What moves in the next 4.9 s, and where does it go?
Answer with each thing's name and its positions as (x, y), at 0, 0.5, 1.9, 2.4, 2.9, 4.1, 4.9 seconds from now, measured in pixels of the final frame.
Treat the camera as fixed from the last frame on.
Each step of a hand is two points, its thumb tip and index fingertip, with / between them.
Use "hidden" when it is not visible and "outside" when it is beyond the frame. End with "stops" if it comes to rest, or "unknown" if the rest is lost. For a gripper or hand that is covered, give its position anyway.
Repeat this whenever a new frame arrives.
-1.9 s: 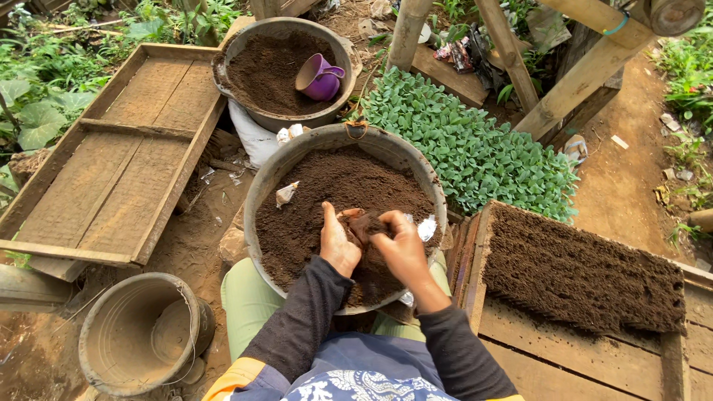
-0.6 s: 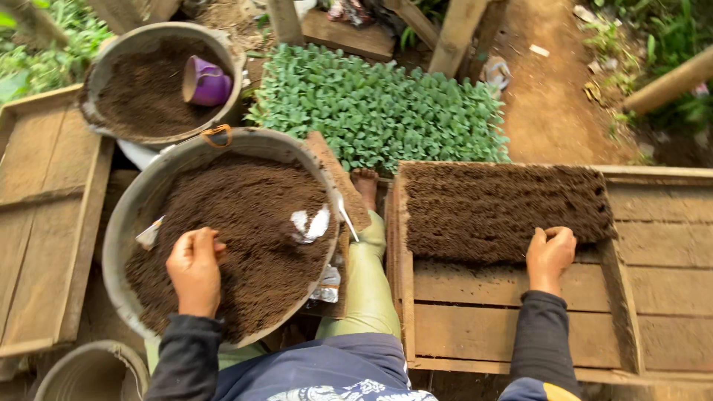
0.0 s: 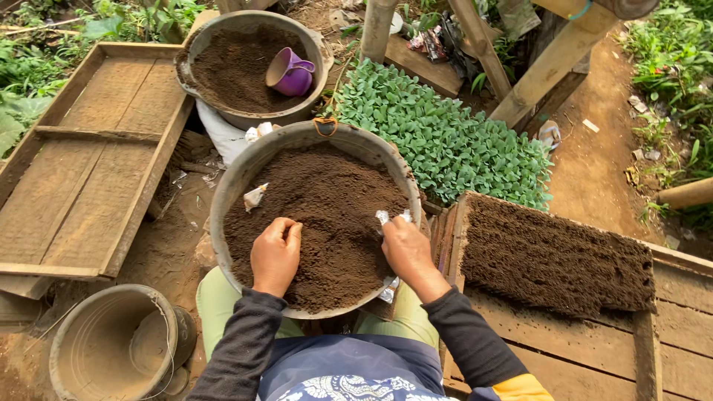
small clear plastic seedling bag: hidden (382, 238) (287, 210) (297, 219) (324, 223) (307, 229) (315, 227)
left hand: (296, 227)/(297, 229) (350, 235)/(354, 231) (275, 211)/(279, 203) (286, 205)/(294, 192) (325, 229)/(332, 227) (289, 191)/(310, 211) (285, 197)/(316, 200)
right hand: (387, 239)/(390, 238) (400, 232)/(405, 231) (321, 183)/(332, 170) (319, 201)/(323, 194) (338, 184)/(341, 167) (306, 252)/(318, 239) (317, 203)/(330, 190)

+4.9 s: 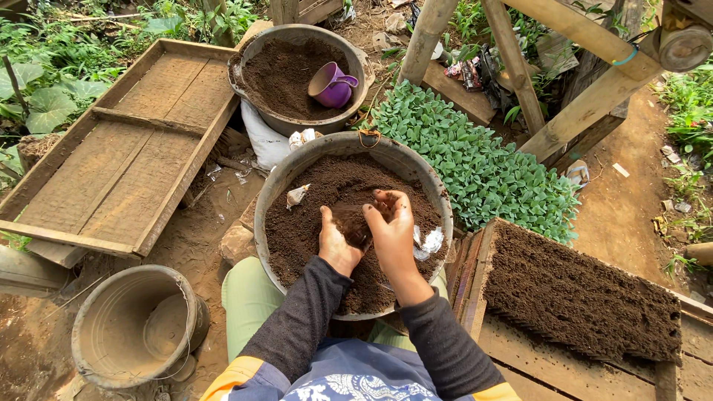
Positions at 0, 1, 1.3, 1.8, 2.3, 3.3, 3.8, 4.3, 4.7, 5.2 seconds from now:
small clear plastic seedling bag: (352, 231) (648, 372) (627, 359) hidden hidden hidden hidden hidden hidden hidden
small clear plastic seedling bag: (385, 285) (385, 285) (385, 285) (385, 285) (380, 271) (369, 241) (358, 225) (338, 226) (357, 225) (362, 227)
left hand: (327, 198)/(355, 205) (338, 199)/(340, 211) (345, 201)/(348, 212) (343, 208)/(347, 215) (322, 212)/(328, 221) (364, 228)/(377, 245) (353, 221)/(361, 215) (336, 209)/(345, 207) (358, 233)/(367, 223) (368, 235)/(377, 227)
right hand: (365, 206)/(378, 196) (653, 376)/(657, 375) (626, 357)/(623, 365) (556, 261)/(555, 254) (378, 278)/(381, 267) (376, 244)/(371, 242) (397, 205)/(398, 196) (346, 221)/(345, 206) (383, 177)/(384, 170) (387, 203)/(389, 191)

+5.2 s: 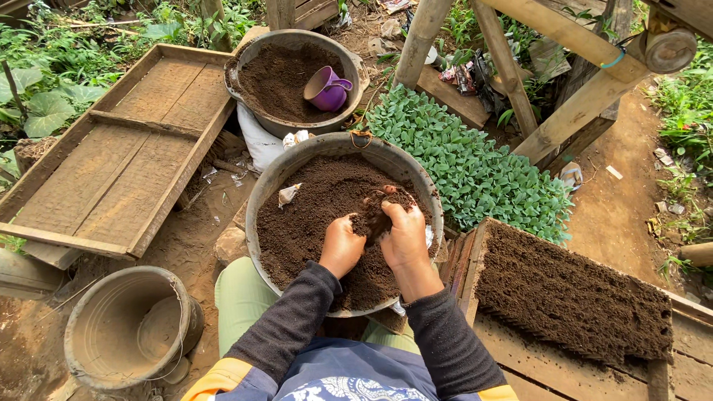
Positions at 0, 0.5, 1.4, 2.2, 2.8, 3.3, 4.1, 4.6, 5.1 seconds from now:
small clear plastic seedling bag: (358, 226) (361, 227) (350, 225) (361, 234) (335, 230) (340, 233) (404, 229) (639, 357) (631, 364)
left hand: (363, 233)/(372, 226) (363, 238)/(374, 224) (355, 228)/(362, 225) (347, 234)/(365, 223) (327, 197)/(342, 208) (309, 211)/(341, 219) (344, 203)/(374, 217) (365, 213)/(370, 222) (312, 203)/(314, 211)
right hand: (382, 201)/(383, 190) (375, 237)/(377, 235) (383, 197)/(388, 190) (370, 245)/(366, 244) (345, 234)/(353, 215) (370, 190)/(380, 181) (409, 236)/(418, 225) (648, 357)/(653, 357) (634, 364)/(630, 370)

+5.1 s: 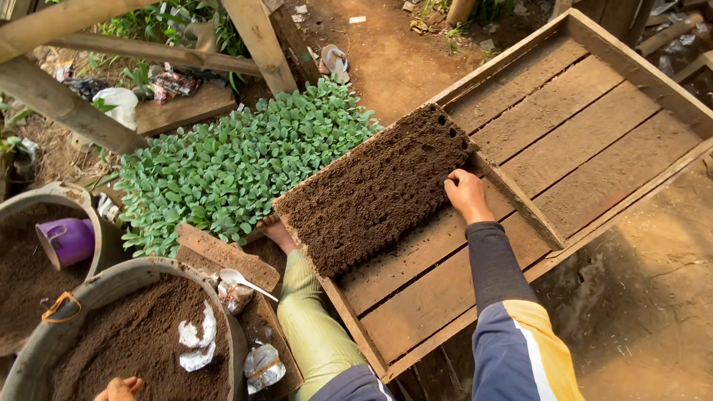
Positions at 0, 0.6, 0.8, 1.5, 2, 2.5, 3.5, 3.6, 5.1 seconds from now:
left hand: (119, 381)/(132, 381) outside outside outside outside outside outside outside outside
right hand: (448, 181)/(450, 188) (240, 262)/(241, 259) (192, 347)/(194, 342) (184, 390)/(189, 380) outside outside outside/(63, 387) outside/(72, 377) (85, 383)/(95, 355)

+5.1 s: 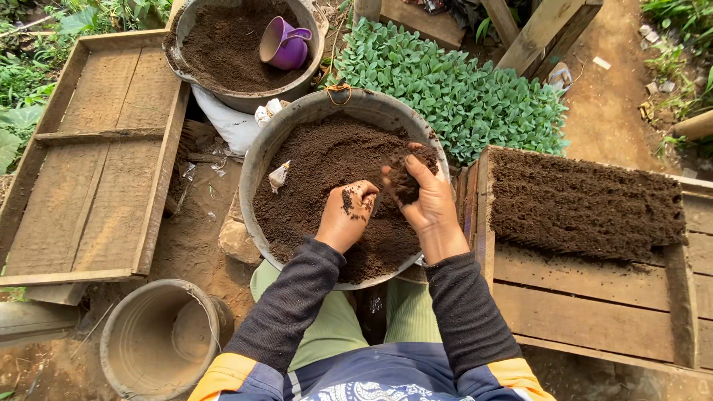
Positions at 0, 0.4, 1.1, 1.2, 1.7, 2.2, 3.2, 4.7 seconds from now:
small clear plastic seedling bag: (371, 198) (381, 201) (371, 218) (361, 214) (357, 219) (367, 218) (360, 225) (658, 257)
left hand: (372, 194)/(380, 195) (389, 205)/(388, 190) (360, 184)/(380, 200) (346, 181)/(366, 202) (321, 186)/(355, 204) (334, 197)/(369, 198) (326, 197)/(355, 211) (384, 203)/(385, 214)
right hand: (406, 160)/(412, 147) (408, 175)/(416, 157) (381, 233)/(378, 213) (389, 209)/(387, 196) (378, 188)/(383, 169) (387, 195)/(390, 175) (383, 189)/(389, 172) (654, 257)/(655, 254)

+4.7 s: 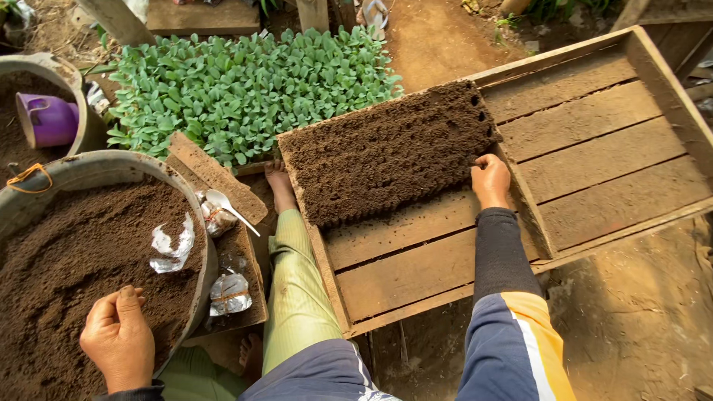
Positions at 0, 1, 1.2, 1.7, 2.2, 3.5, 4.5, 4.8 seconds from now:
small clear plastic seedling bag: hidden hidden hidden (157, 295) (104, 327) (133, 310) (26, 343) outside
left hand: (124, 289)/(139, 296) (66, 337)/(91, 335) (60, 335)/(86, 334) (147, 308)/(154, 309) (116, 314)/(129, 320) (139, 323)/(141, 317) (17, 350)/(27, 336) outside
right hand: (475, 168)/(476, 163) (181, 273)/(179, 258) (171, 258)/(175, 251) (171, 277)/(174, 279) (96, 333)/(95, 330) (136, 297)/(140, 295) (68, 282)/(68, 271) (57, 320)/(77, 276)

